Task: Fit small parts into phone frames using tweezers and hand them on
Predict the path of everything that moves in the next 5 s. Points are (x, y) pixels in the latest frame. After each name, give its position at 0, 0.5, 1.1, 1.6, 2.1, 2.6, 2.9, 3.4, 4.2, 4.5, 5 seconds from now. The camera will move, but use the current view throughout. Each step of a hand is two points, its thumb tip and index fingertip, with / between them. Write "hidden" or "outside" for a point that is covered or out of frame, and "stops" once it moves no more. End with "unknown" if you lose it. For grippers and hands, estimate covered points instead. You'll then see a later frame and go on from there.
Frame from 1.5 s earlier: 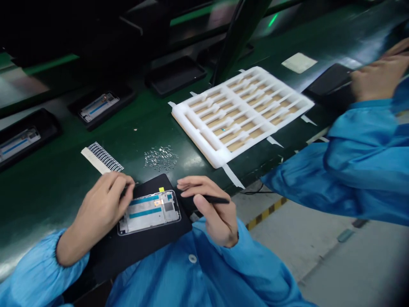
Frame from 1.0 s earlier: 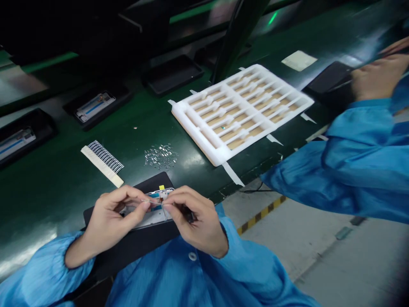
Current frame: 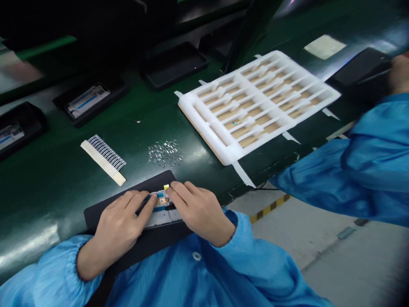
black tweezers: (171, 206) (185, 192) (223, 208) (202, 227) (198, 230) (201, 226) (202, 210) stops
left hand: (145, 206)/(154, 197) (148, 205)/(155, 197) (157, 222)/(153, 204) (157, 222)/(152, 203) (157, 222)/(153, 203) (158, 223)/(152, 204) (157, 223)/(151, 204) (158, 223)/(152, 203) (162, 224)/(163, 206) stops
right hand: (172, 192)/(168, 191) (179, 199)/(171, 191) (214, 199)/(194, 191) (189, 223)/(183, 213) (188, 227)/(179, 216) (189, 221)/(182, 213) (190, 209)/(186, 205) stops

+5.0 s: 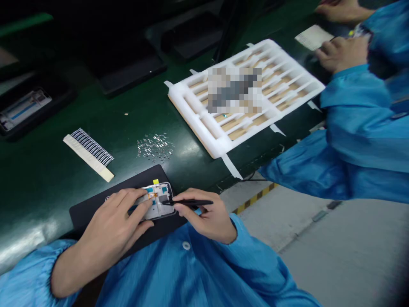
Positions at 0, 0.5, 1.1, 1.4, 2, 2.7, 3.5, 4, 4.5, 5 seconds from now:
black tweezers: (188, 203) (187, 202) (189, 207) (189, 214) (198, 198) (209, 184) (208, 177) (215, 173) (200, 152) (195, 153)
phone frame with blue strips: (142, 203) (142, 203) (141, 203) (141, 205) (143, 205) (112, 102) (81, 84) stops
phone frame with blue strips: (234, 91) (234, 91) (234, 91) (234, 91) (234, 91) (234, 91) (240, 75) (251, 59) (144, 192) (145, 195)
left hand: (150, 220)/(150, 202) (151, 220)/(151, 202) (151, 219)/(158, 216) (150, 226)/(156, 224) (140, 232)/(144, 217) (113, 118)/(103, 93) (238, 80)/(239, 65) (241, 38)/(250, 30) (120, 209)/(149, 195) (126, 208)/(157, 196)
right hand: (175, 204)/(172, 202) (175, 203)/(172, 202) (176, 210)/(173, 210) (173, 217)/(170, 217) (183, 199)/(180, 197) (198, 182)/(194, 180) (200, 174)/(197, 171) (207, 168)/(202, 167) (187, 150)/(185, 151) (182, 151)/(182, 151)

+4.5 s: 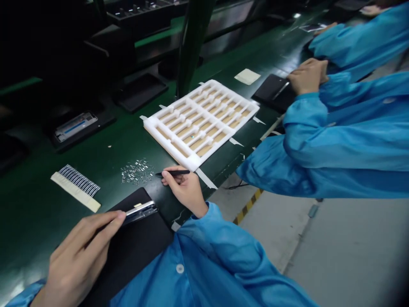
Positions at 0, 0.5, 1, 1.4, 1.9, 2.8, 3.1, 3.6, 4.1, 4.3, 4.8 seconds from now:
black tweezers: (174, 173) (170, 174) (170, 174) (181, 181) (156, 209) (159, 208) (164, 210) (166, 210) (165, 210) (160, 209) (157, 208)
phone frame with blue strips: (128, 217) (128, 220) (128, 220) (128, 223) (133, 235) (134, 233) (132, 230) (133, 227) (132, 229) stops
left hand: (105, 238)/(127, 219) (111, 236)/(135, 219) (112, 235)/(134, 219) (114, 227)/(133, 212) (130, 217)/(140, 213) (130, 218)/(140, 214) (127, 220)/(139, 213) (125, 221)/(135, 215) (125, 220)/(139, 213) (129, 219)/(140, 214) (132, 218)/(141, 214)
right hand: (162, 173)/(163, 173) (158, 174)/(161, 173) (159, 174)/(161, 174) (170, 180)/(170, 180) (146, 214)/(144, 213) (147, 213)/(144, 214) (151, 215)/(147, 215) (152, 216)/(149, 215) (151, 214)/(149, 216) (148, 212)/(145, 215) (146, 212)/(143, 213)

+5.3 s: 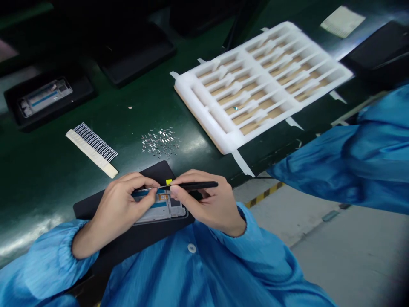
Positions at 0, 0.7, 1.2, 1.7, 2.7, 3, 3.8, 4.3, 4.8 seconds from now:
black tweezers: (189, 186) (188, 201) (186, 198) (208, 185) (180, 199) (177, 203) (239, 180) stops
phone frame with blue strips: (154, 206) (155, 207) (154, 208) (154, 208) (154, 207) (154, 206) (156, 205) (120, 152) (102, 116)
left hand: (155, 190)/(159, 190) (155, 187)/(160, 186) (132, 178)/(131, 173) (110, 164)/(106, 169) (139, 206)/(147, 195) (145, 205)/(156, 192) (150, 207)/(156, 192) (130, 155)/(118, 140) unknown
right hand: (173, 187)/(169, 187) (172, 197)/(165, 192) (173, 194)/(168, 192) (194, 183)/(186, 182) (181, 188)/(168, 187) (181, 187)/(168, 186) (220, 174)/(205, 170) unknown

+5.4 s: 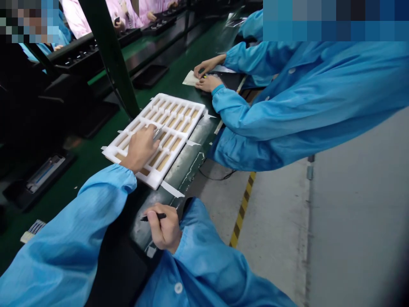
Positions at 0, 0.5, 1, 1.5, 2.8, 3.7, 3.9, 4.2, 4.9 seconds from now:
black tweezers: (154, 217) (154, 216) (155, 217) (140, 211) (131, 210) (117, 246) (117, 245) (118, 246) (118, 254)
phone frame with blue strips: (153, 136) (146, 129) (91, 235) (88, 270) (87, 272) (96, 288) stops
left hand: (156, 141)/(156, 129) (139, 131)/(143, 124) (83, 245)/(86, 230) (85, 289)/(86, 271) (80, 302)/(91, 275) (100, 263)/(113, 254) (101, 264)/(112, 256) (104, 261)/(112, 257) (106, 257)/(113, 254)
right hand: (151, 212)/(144, 219) (151, 212)/(144, 218) (153, 206)/(147, 218) (130, 213)/(135, 211) (119, 214)/(123, 211) (108, 256)/(105, 257) (107, 255)/(106, 256) (109, 255)/(106, 256) (110, 259)/(101, 261)

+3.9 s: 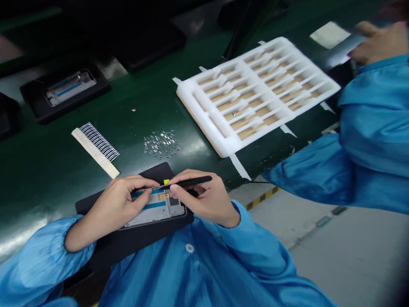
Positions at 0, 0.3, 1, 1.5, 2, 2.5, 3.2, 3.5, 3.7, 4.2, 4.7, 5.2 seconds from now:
black tweezers: (185, 183) (186, 184) (188, 192) (183, 199) (197, 189) (198, 208) (175, 206) (171, 206) (169, 207) (185, 192) (232, 181) (229, 176)
phone frame with blue strips: (153, 207) (154, 208) (156, 207) (152, 210) (153, 210) (153, 210) (152, 208) (151, 206) (151, 207) (153, 205) (152, 193) (113, 40)
left hand: (155, 190)/(161, 189) (156, 189)/(161, 189) (157, 187)/(160, 187) (145, 194)/(148, 191) (112, 161)/(111, 166) (137, 184)/(136, 186) (136, 202)/(139, 197) (139, 202)/(145, 196) (144, 203)/(153, 193) (147, 203)/(157, 192) (144, 203)/(143, 184) (121, 50)/(102, 44)
right hand: (171, 187)/(168, 186) (173, 187)/(168, 186) (174, 191)/(168, 188) (172, 197)/(162, 193) (182, 188)/(176, 186) (181, 199)/(170, 195) (180, 189)/(170, 186) (173, 189)/(169, 186) (171, 190)/(167, 185) (178, 198)/(172, 188) (243, 175)/(211, 171) (238, 171)/(211, 169)

